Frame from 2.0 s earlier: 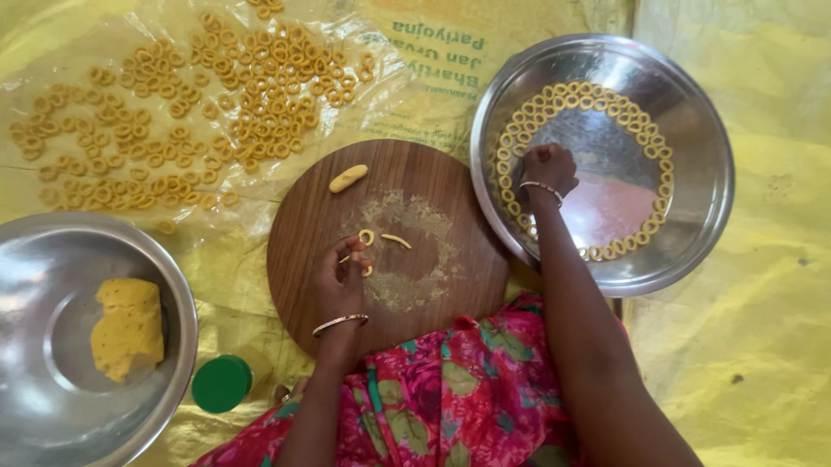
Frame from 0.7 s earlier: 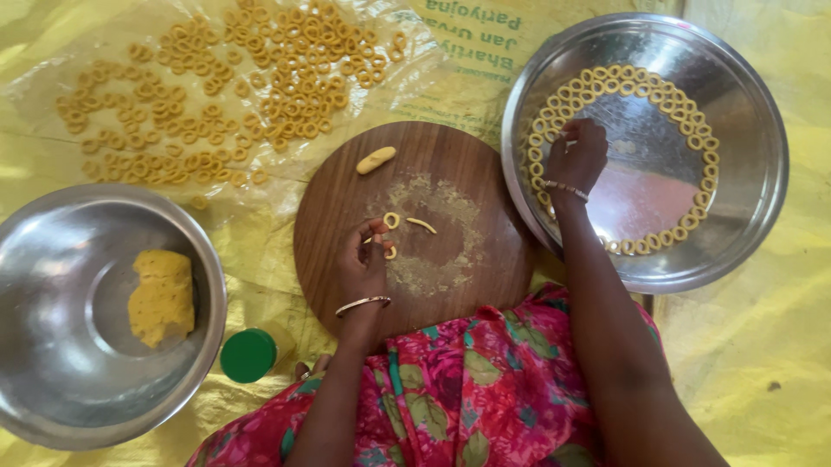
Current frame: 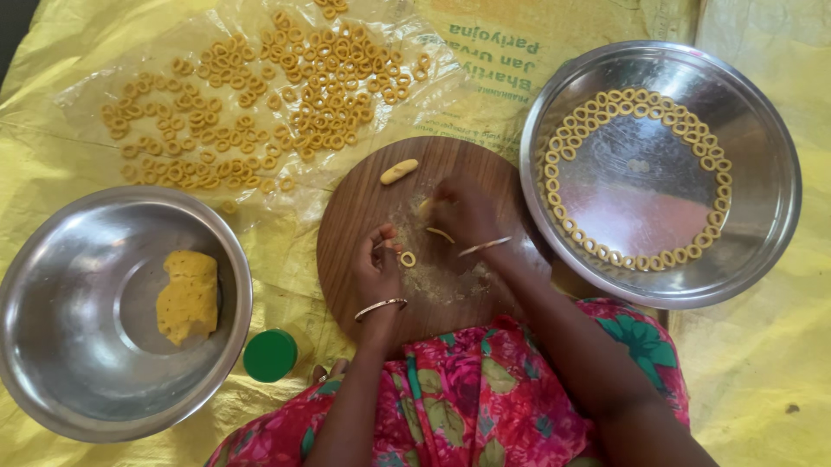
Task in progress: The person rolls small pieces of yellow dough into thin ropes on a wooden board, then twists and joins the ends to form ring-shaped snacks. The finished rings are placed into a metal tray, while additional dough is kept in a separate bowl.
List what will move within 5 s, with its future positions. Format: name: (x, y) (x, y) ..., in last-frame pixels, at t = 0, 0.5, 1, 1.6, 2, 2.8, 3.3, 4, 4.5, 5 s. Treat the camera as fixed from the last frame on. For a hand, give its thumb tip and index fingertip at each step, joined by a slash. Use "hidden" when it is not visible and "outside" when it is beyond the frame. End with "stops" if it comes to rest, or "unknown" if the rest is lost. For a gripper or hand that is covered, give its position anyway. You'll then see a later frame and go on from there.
small yellow dough ring: hidden hidden hidden hidden hidden (482, 198) (567, 174) (567, 178) hidden hidden
left hand: (390, 240)/(389, 227) (390, 243)/(391, 229) (391, 240)/(391, 228) (391, 240)/(391, 230) (382, 242)/(382, 227) (370, 241)/(366, 224) stops
right hand: (435, 207)/(443, 199) (568, 167)/(574, 168) (576, 170)/(576, 162) (564, 175)/(575, 170) (544, 173)/(549, 163) (498, 196)/(502, 191) (570, 174)/(571, 171) (582, 175)/(573, 170) (566, 186)/(576, 178) (576, 183)/(575, 169)

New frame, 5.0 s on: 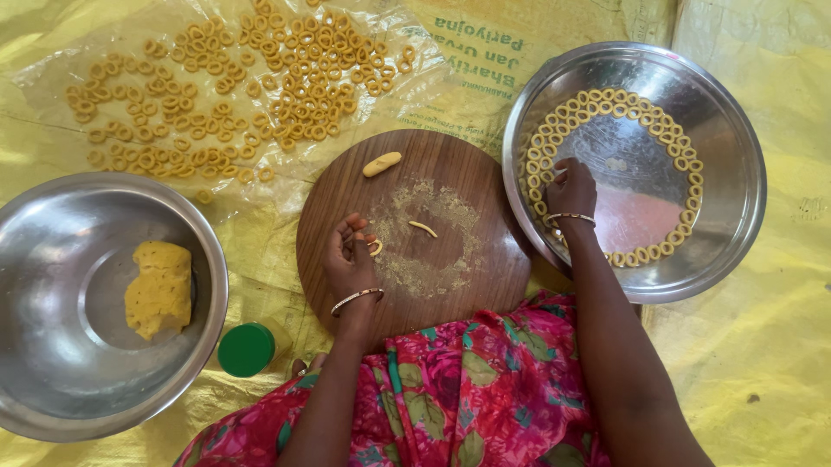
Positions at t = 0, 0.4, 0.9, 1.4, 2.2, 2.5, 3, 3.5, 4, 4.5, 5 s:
yellow dough piece rolled into a rope: (382, 163) (382, 163) (382, 163) (382, 163) (382, 163) (382, 163) (382, 163) (382, 163) (382, 163) (368, 172) (391, 190)
small yellow dough ring: (375, 246) (375, 246) (375, 246) (375, 246) (411, 216) hidden hidden hidden hidden hidden hidden
left hand: (360, 233)/(356, 217) (360, 234)/(356, 217) (359, 233)/(355, 216) (357, 234)/(352, 217) (348, 233)/(342, 212) (355, 232)/(347, 213) (356, 229)/(349, 211) (355, 229)/(348, 211) (353, 227)/(348, 210) (347, 224)/(342, 207) (343, 221)/(337, 204)
right hand: (559, 182)/(559, 168) (561, 182)/(561, 167) (559, 179)/(555, 175) (561, 176)/(558, 168) (428, 227)/(439, 210) (581, 186)/(586, 185) (560, 182)/(563, 181) (563, 185)/(564, 181) (489, 201)/(485, 194) (385, 176)/(386, 168) (424, 241)/(401, 217)

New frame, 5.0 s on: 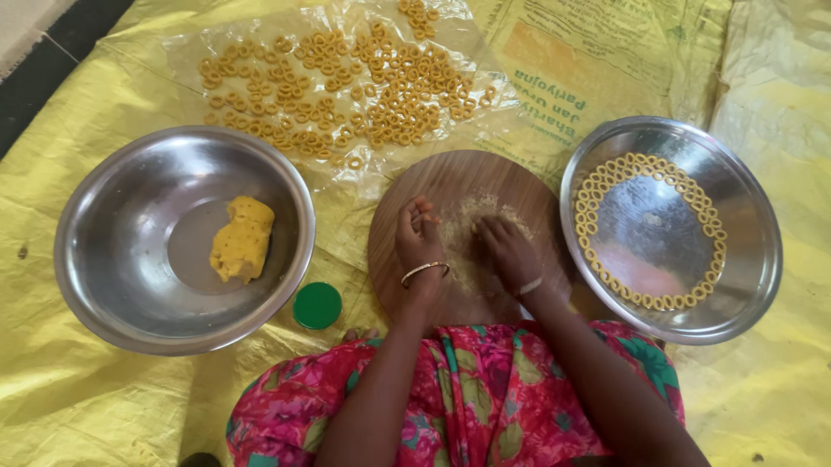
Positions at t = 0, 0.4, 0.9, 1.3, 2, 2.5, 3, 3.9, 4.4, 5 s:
yellow dough piece rolled into a rope: (468, 199) (478, 215) (475, 229) (473, 232) (470, 237) (470, 229) (497, 204) (486, 198) (481, 257) (468, 230)
right hand: (492, 248)/(477, 222) (473, 228)/(487, 192) (479, 260)/(481, 222) (459, 200)/(462, 169) (484, 267)/(483, 232) (475, 244)/(479, 209) (438, 212)/(447, 170) (426, 185)/(431, 149) (478, 287)/(481, 248) (468, 227)/(485, 190)

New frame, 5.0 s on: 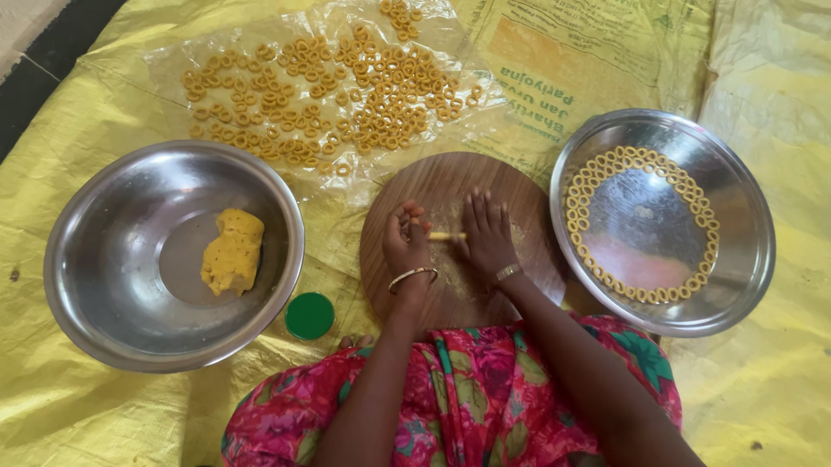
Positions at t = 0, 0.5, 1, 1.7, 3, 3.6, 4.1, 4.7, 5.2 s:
yellow dough piece rolled into a rope: (454, 236) (463, 234) (464, 245) (467, 226) (482, 250) (468, 249) (470, 255) (468, 255) (487, 245)
left hand: (415, 220)/(414, 205) (418, 218)/(416, 203) (414, 216)/(415, 205) (409, 213)/(411, 201) (419, 210)/(419, 201) (411, 206)/(414, 196) (450, 254)/(453, 245) (458, 258)/(457, 246) (458, 241)/(450, 240)
right hand: (454, 234)/(469, 195) (470, 242)/(484, 205) (471, 269)/(483, 227) (430, 233)/(447, 191) (427, 288)/(426, 263) (415, 295)/(412, 264) (481, 266)/(476, 248) (475, 263)/(474, 252) (486, 245)/(488, 241)

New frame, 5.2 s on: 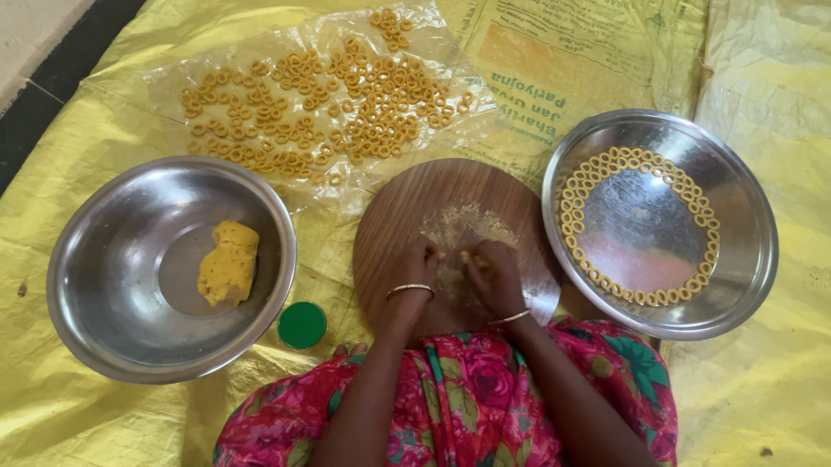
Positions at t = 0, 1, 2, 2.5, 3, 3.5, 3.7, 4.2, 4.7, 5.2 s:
yellow dough piece rolled into a rope: (467, 258) hidden (458, 268) (449, 250) (454, 250) (448, 252) (446, 280) (440, 279) (443, 265) (436, 264)
left hand: (441, 254)/(433, 253) (468, 267)/(462, 252) (390, 239)/(394, 231) (394, 237)/(397, 231) (392, 235)/(395, 229) stops
right hand: (466, 258)/(468, 254) (509, 269)/(503, 257) (467, 304)/(473, 264) (437, 265)/(456, 226) (424, 267)/(439, 228) (411, 270)/(424, 230) (411, 328)/(418, 283) (400, 328)/(406, 284) (392, 304)/(399, 261) (399, 285)/(401, 246)

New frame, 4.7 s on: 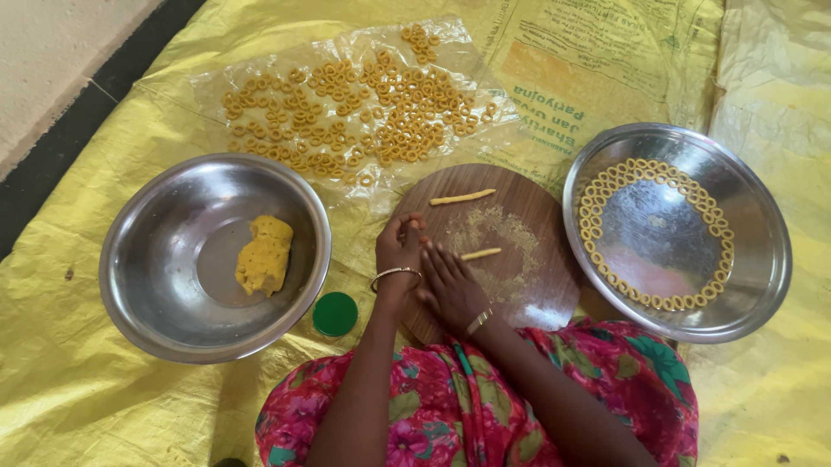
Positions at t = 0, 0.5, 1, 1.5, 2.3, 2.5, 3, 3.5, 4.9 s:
yellow dough piece rolled into a rope: (467, 256) (460, 255) (467, 258) (467, 264) (466, 258) (464, 272) (463, 272) (467, 269) (470, 260)
right hand: (419, 292)/(425, 252) (425, 275)/(427, 238) (427, 291)/(426, 255) (427, 306)/(424, 268) (426, 293)/(424, 256) (435, 314)/(434, 277) (437, 313)/(440, 274) (440, 311)/(447, 268) (459, 289)/(466, 251)

